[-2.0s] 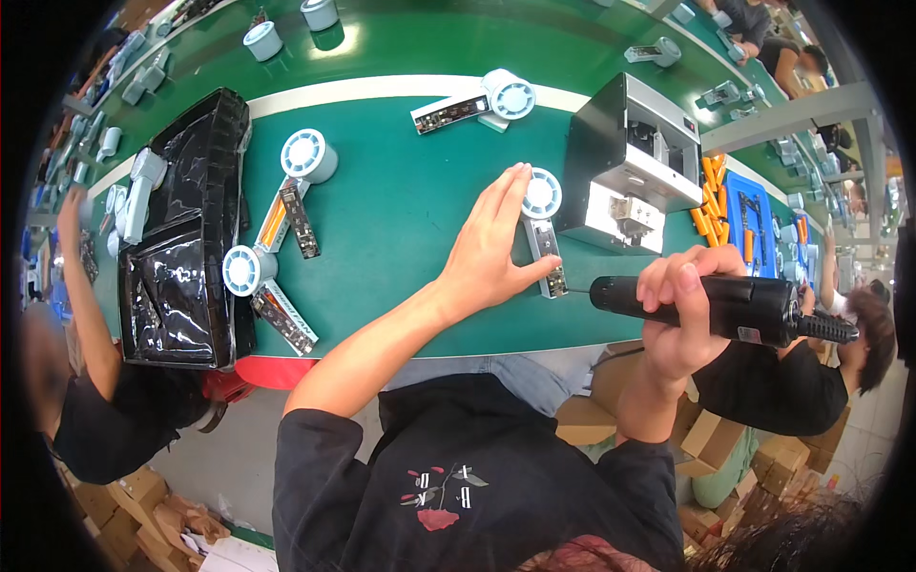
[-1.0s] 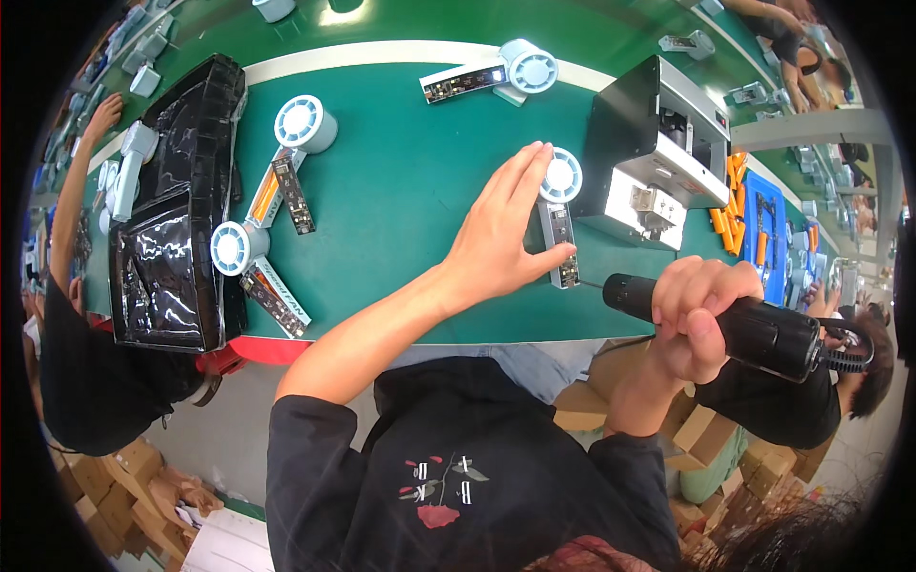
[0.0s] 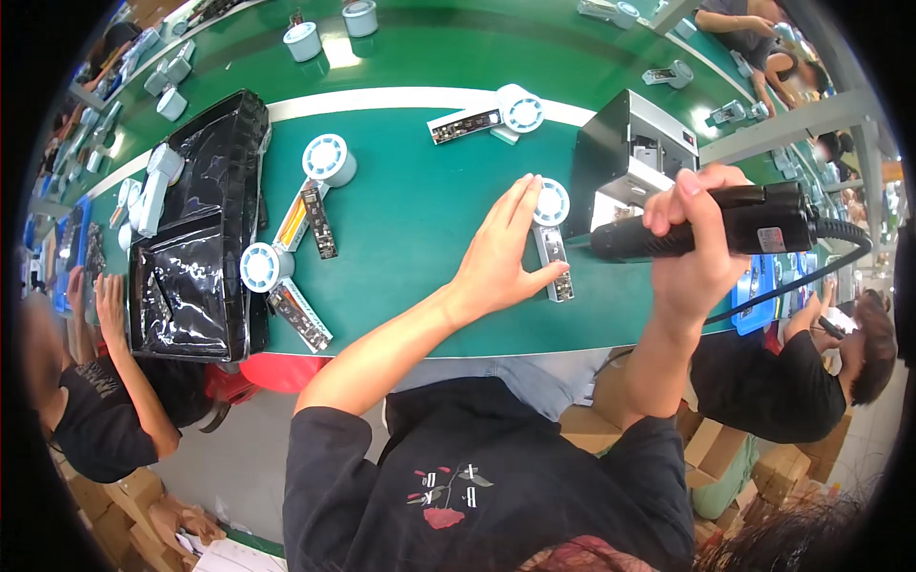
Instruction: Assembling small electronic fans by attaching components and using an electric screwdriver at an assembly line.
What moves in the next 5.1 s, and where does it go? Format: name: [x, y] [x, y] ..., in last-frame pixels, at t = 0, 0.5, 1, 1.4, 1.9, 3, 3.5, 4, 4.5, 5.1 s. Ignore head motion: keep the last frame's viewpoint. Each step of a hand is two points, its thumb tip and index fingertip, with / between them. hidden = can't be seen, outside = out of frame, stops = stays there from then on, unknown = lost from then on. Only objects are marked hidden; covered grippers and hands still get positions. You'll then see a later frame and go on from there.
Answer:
black electric screwdriver: [704, 226] [664, 189] [666, 190] [663, 193] [657, 199] [816, 245] [810, 246] [807, 276] [785, 253] [761, 220]
light blue handheld fan: [550, 233] [548, 233] [550, 232] [549, 231] [548, 230] [580, 19] [621, 32] stops
light blue handheld fan: [315, 189] [315, 189] [315, 189] [315, 189] [315, 189] [315, 189] [318, 193] [516, 252] [506, 239] [516, 243]
right hand: [685, 174]/[703, 177] [618, 144]/[639, 146] [624, 147]/[641, 147] [610, 152]/[632, 157] [589, 171]/[618, 166] [830, 230]/[828, 232] [834, 234]/[830, 228] [831, 264]/[834, 246] [826, 244]/[820, 239] [840, 184]/[832, 175]

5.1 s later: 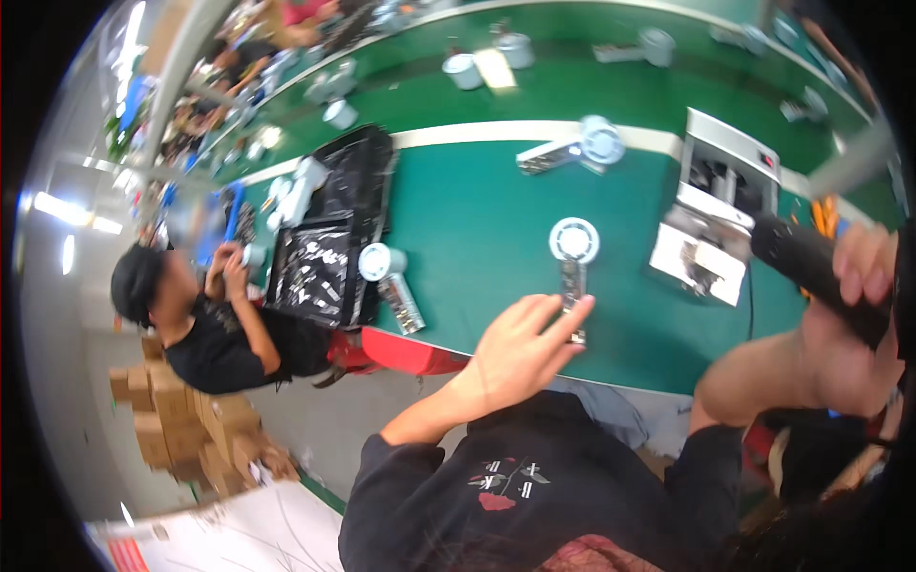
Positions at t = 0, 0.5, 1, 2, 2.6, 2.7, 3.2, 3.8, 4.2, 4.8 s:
black electric screwdriver: [827, 272] [844, 292] [844, 289] [851, 318] [817, 306] [812, 305] [802, 288] [806, 300] [797, 285] [798, 293]
light blue handheld fan: [574, 272] [589, 281] [585, 272] [580, 266] [587, 261] stops
left hand: [573, 347]/[595, 299] [570, 355]/[593, 317] [581, 350]/[600, 309] [588, 334]/[594, 287] [590, 314]/[585, 293] [589, 311]/[583, 292] [590, 319]/[585, 292] [587, 322]/[583, 295] [586, 337]/[586, 296] [580, 339]/[578, 340]

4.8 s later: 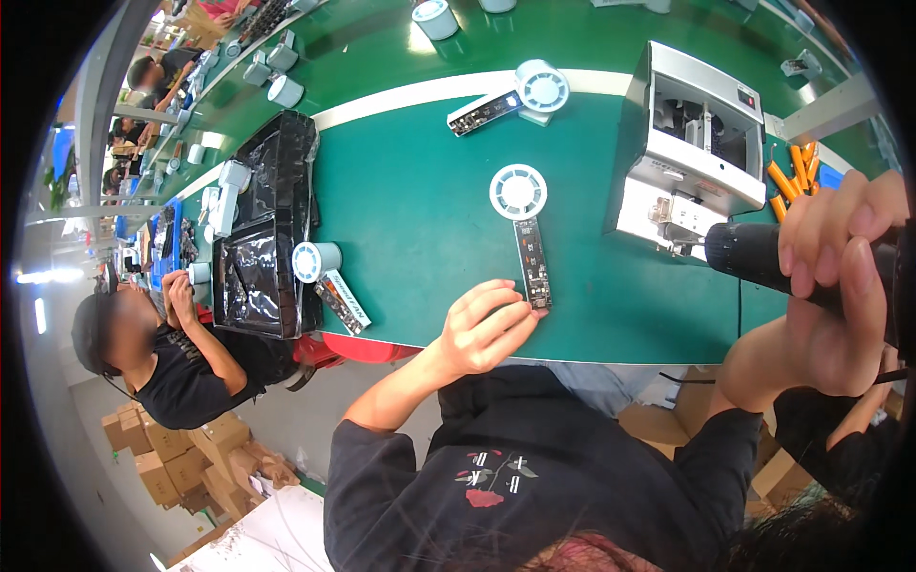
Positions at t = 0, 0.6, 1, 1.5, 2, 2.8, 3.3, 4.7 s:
black electric screwdriver: [804, 263] [819, 282] [823, 286] [813, 299] [728, 299] [614, 273] [623, 281] [623, 281]
left hand: [534, 312]/[531, 315] [527, 307]/[525, 305] [524, 307]/[518, 302] [522, 305]/[514, 298] [526, 302]/[521, 298] [542, 275]/[536, 262] [545, 283]/[537, 274] [559, 263]/[558, 268]
right hand: [859, 295]/[864, 229] [855, 302]/[864, 243] [834, 279]/[847, 221] [813, 284]/[830, 227] [640, 331]/[666, 272] [597, 276]/[639, 244] [540, 321]/[524, 324] [569, 302]/[562, 314]

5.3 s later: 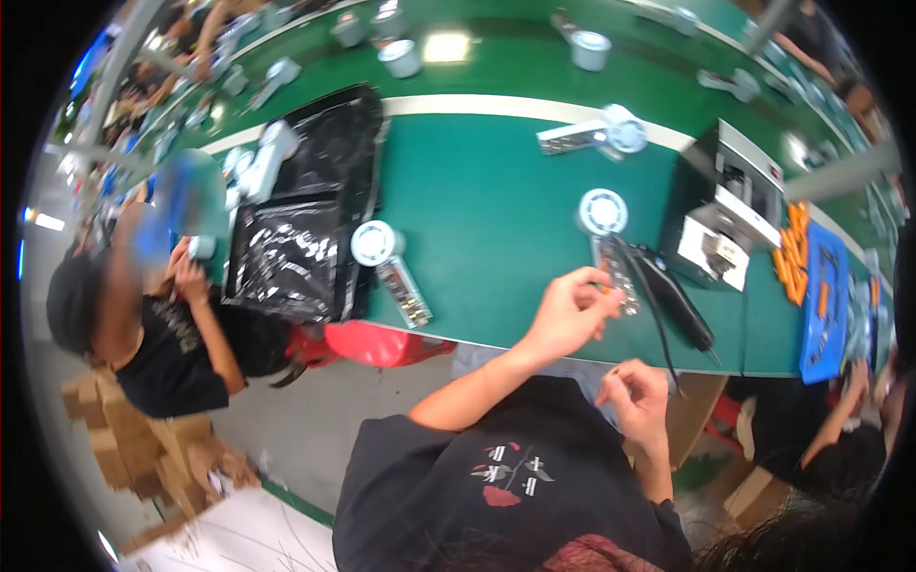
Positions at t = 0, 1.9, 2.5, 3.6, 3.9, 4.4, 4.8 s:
black electric screwdriver: [673, 297] [796, 374] [774, 376] [821, 261] [784, 252] [722, 198] [720, 198]
left hand: [621, 293]/[613, 289] [604, 303]/[610, 264] [598, 317]/[606, 274] [602, 311]/[610, 264] stops
right hand: [613, 378]/[612, 387] [786, 341]/[798, 340] [755, 342]/[783, 345] [796, 218]/[805, 228] [780, 225]/[780, 196] [669, 165]/[693, 163] [665, 164]/[690, 166]

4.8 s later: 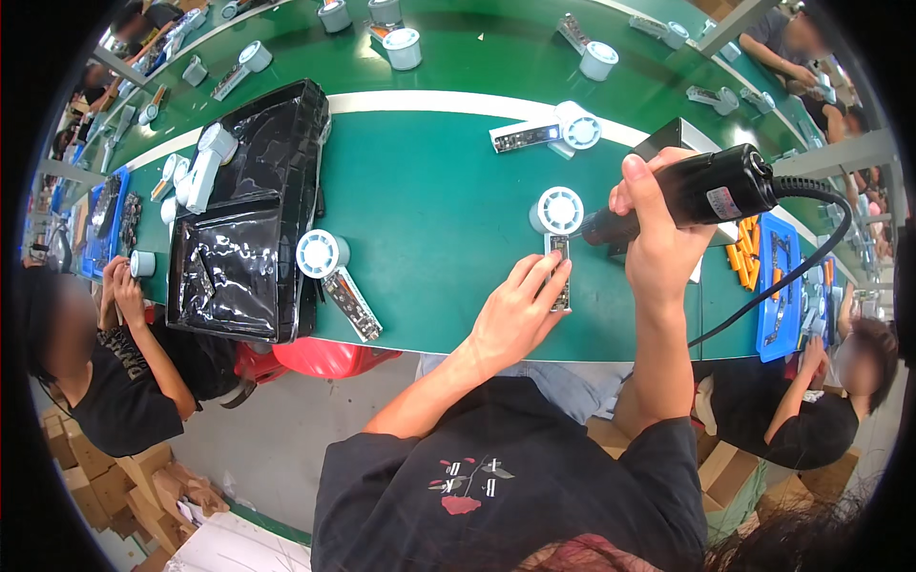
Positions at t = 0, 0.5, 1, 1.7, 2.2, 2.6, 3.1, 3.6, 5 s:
black electric screwdriver: [683, 196] [679, 202] [677, 212] [782, 291] [781, 262] [719, 327] [689, 315] [685, 320] [710, 287]
right hand: [625, 163]/[649, 164] [621, 172]/[652, 168] [622, 183]/[646, 181] [843, 312]/[815, 247] [777, 226]/[783, 232] [710, 309]/[724, 287] [665, 293]/[686, 275] [643, 297]/[664, 290] [688, 256]/[697, 249]

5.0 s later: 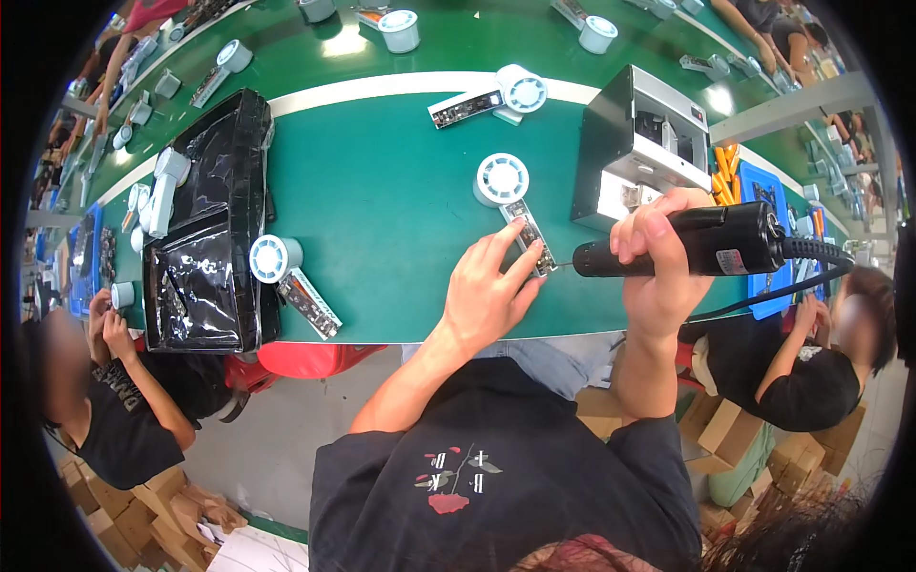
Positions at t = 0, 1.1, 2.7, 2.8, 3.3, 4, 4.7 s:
black electric screwdriver: [680, 245] [673, 289] [618, 146] [612, 142] [598, 152] [609, 177] [799, 223]
left hand: [533, 280]/[540, 244] [533, 281]/[538, 246] [539, 280]/[542, 246] [539, 279]/[542, 245] [539, 279]/[541, 247] [539, 280]/[540, 247] [540, 245]/[530, 209]
right hand: [650, 211]/[660, 202] [592, 301]/[628, 271] [555, 114]/[567, 102] [542, 118]/[562, 113] [512, 148]/[537, 131] [516, 182]/[548, 160] [793, 182]/[810, 162]

